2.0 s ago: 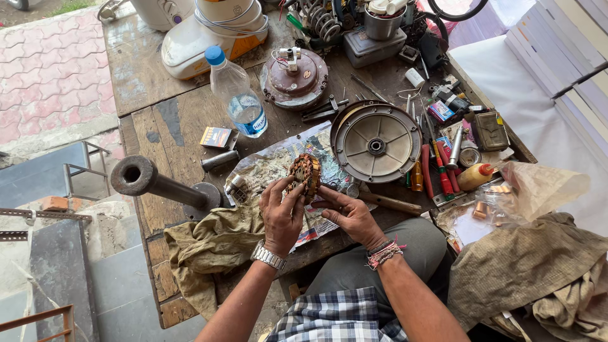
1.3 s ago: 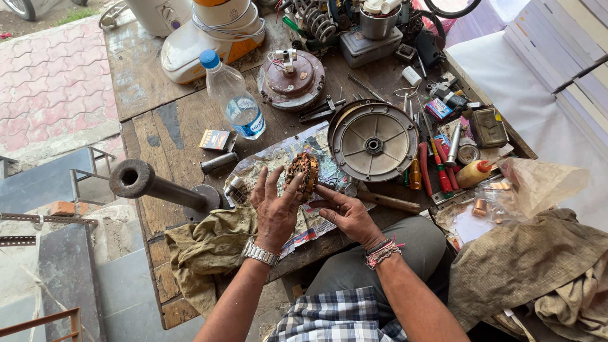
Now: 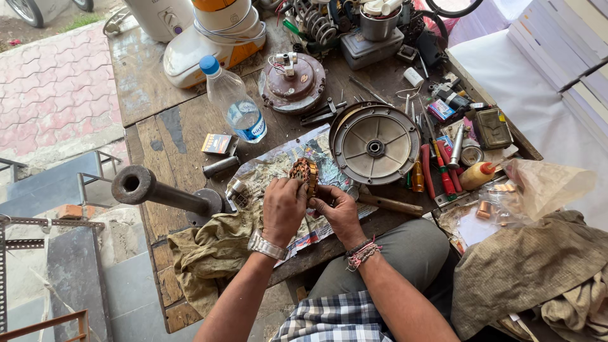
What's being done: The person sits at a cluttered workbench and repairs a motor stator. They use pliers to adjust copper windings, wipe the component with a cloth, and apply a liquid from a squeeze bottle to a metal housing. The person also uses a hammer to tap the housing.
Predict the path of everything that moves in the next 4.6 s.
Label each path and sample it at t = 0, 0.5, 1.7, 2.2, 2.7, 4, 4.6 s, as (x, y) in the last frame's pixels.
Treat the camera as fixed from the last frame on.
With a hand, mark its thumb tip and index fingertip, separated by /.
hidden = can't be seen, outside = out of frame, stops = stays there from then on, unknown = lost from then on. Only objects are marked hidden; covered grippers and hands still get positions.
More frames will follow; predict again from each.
left hand: (307, 186)/(302, 185) (300, 181)/(300, 180) (295, 178)/(293, 181) (303, 181)/(297, 183) (307, 194)/(297, 193) (295, 175)/(292, 176) (297, 190)/(297, 187)

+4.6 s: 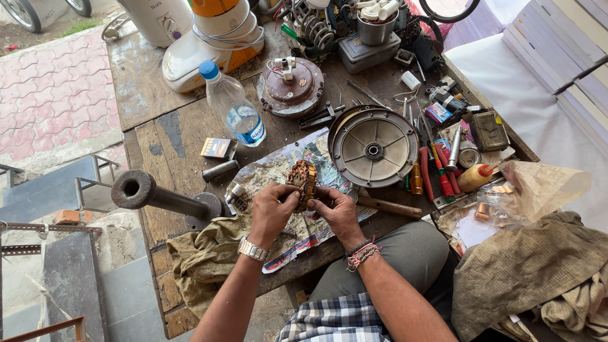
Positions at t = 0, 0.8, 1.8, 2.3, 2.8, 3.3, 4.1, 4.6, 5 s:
copper-wound motor stator: (301, 185) (302, 182) (301, 186) (300, 188) (301, 188) (304, 204) (291, 172) (291, 176) (303, 181)
left hand: (296, 194)/(296, 191) (302, 192)/(297, 196) (274, 168)/(276, 170) (249, 179)/(243, 163) (282, 191)/(274, 182) (322, 227)/(302, 214) (291, 179)/(274, 168) (299, 182)/(278, 168) (314, 192)/(296, 178)
right hand: (309, 200)/(309, 188) (308, 199)/(308, 187) (308, 200)/(309, 188) (309, 202)/(311, 190) (311, 203)/(312, 193) (330, 188)/(327, 183) stops

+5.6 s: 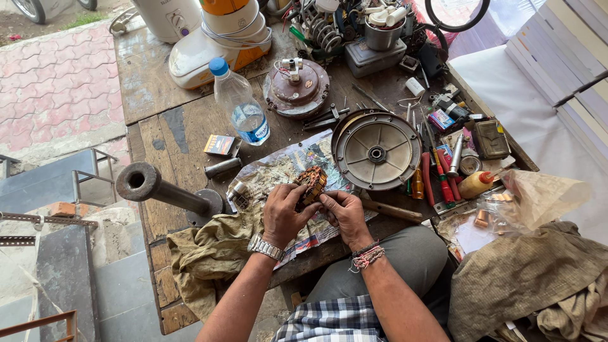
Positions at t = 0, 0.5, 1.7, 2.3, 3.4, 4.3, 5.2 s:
left hand: (318, 206)/(304, 186) (319, 206)/(303, 186) (315, 210)/(304, 186) (314, 211)/(304, 186) (315, 208)/(307, 183) (306, 211)/(299, 193) (282, 183)/(288, 176)
right hand: (322, 195)/(319, 195) (321, 194)/(320, 197) (319, 196)/(320, 199) (318, 203)/(317, 198) (338, 189)/(337, 189) (337, 189)/(337, 188) (332, 190)/(331, 187)

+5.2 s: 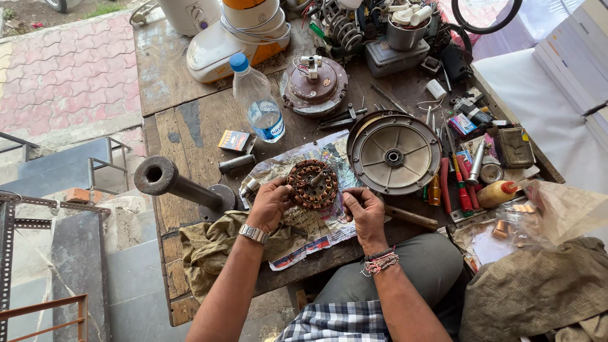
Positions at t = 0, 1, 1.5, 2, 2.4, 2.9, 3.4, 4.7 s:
left hand: (293, 181)/(300, 175) (289, 184)/(287, 166) (288, 187)/(295, 168) (289, 185)/(292, 178) (287, 188)/(294, 159) (287, 181)/(284, 165) (290, 191)/(279, 181) (299, 197)/(282, 176)
right hand: (344, 191)/(343, 188) (344, 190)/(342, 189) (344, 190)/(342, 188) (344, 190)/(343, 188) (344, 190)/(343, 188) (345, 191)/(343, 189) (346, 190)/(343, 189) (325, 207)/(328, 186)

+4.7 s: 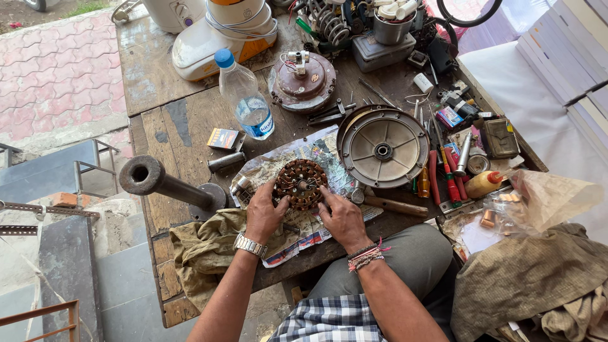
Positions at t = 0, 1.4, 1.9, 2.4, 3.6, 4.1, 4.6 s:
left hand: (291, 194)/(274, 174) (290, 195)/(275, 175) (296, 196)/(282, 171) (309, 193)/(305, 179) stops
right hand: (318, 203)/(320, 182) (315, 222)/(320, 184) (314, 212)/(312, 202) (314, 208)/(311, 202) (308, 199)/(309, 177) (305, 197)/(307, 181) (317, 193)/(320, 186)

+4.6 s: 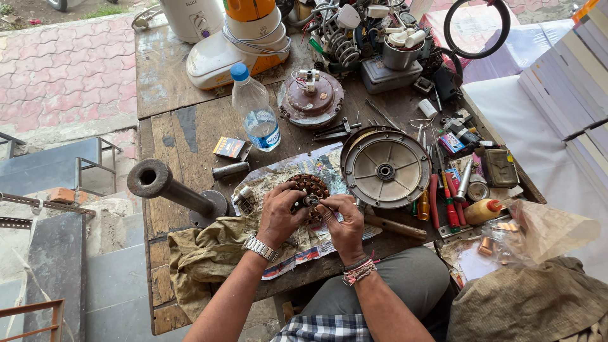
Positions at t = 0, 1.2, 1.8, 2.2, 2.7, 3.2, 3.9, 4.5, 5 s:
olive-khaki cloth rag: (210, 254) (210, 254) (210, 254) (210, 254) (210, 254) (210, 254) (240, 244) (236, 214) (249, 248)
left hand: (307, 208)/(305, 194) (309, 208)/(307, 194) (310, 209)/(307, 195) (308, 206)/(306, 195) (309, 190)/(301, 171) (264, 186)/(263, 179) (215, 244)/(219, 218) (238, 192)/(226, 176) (236, 224)/(252, 200)
right hand: (317, 208)/(321, 201) (319, 206)/(318, 193) (319, 202)/(318, 195) (312, 213)/(310, 206) (336, 203)/(337, 194) (336, 200)/(337, 195) (345, 203)/(349, 191) (309, 268)/(313, 239) (257, 260)/(241, 227)

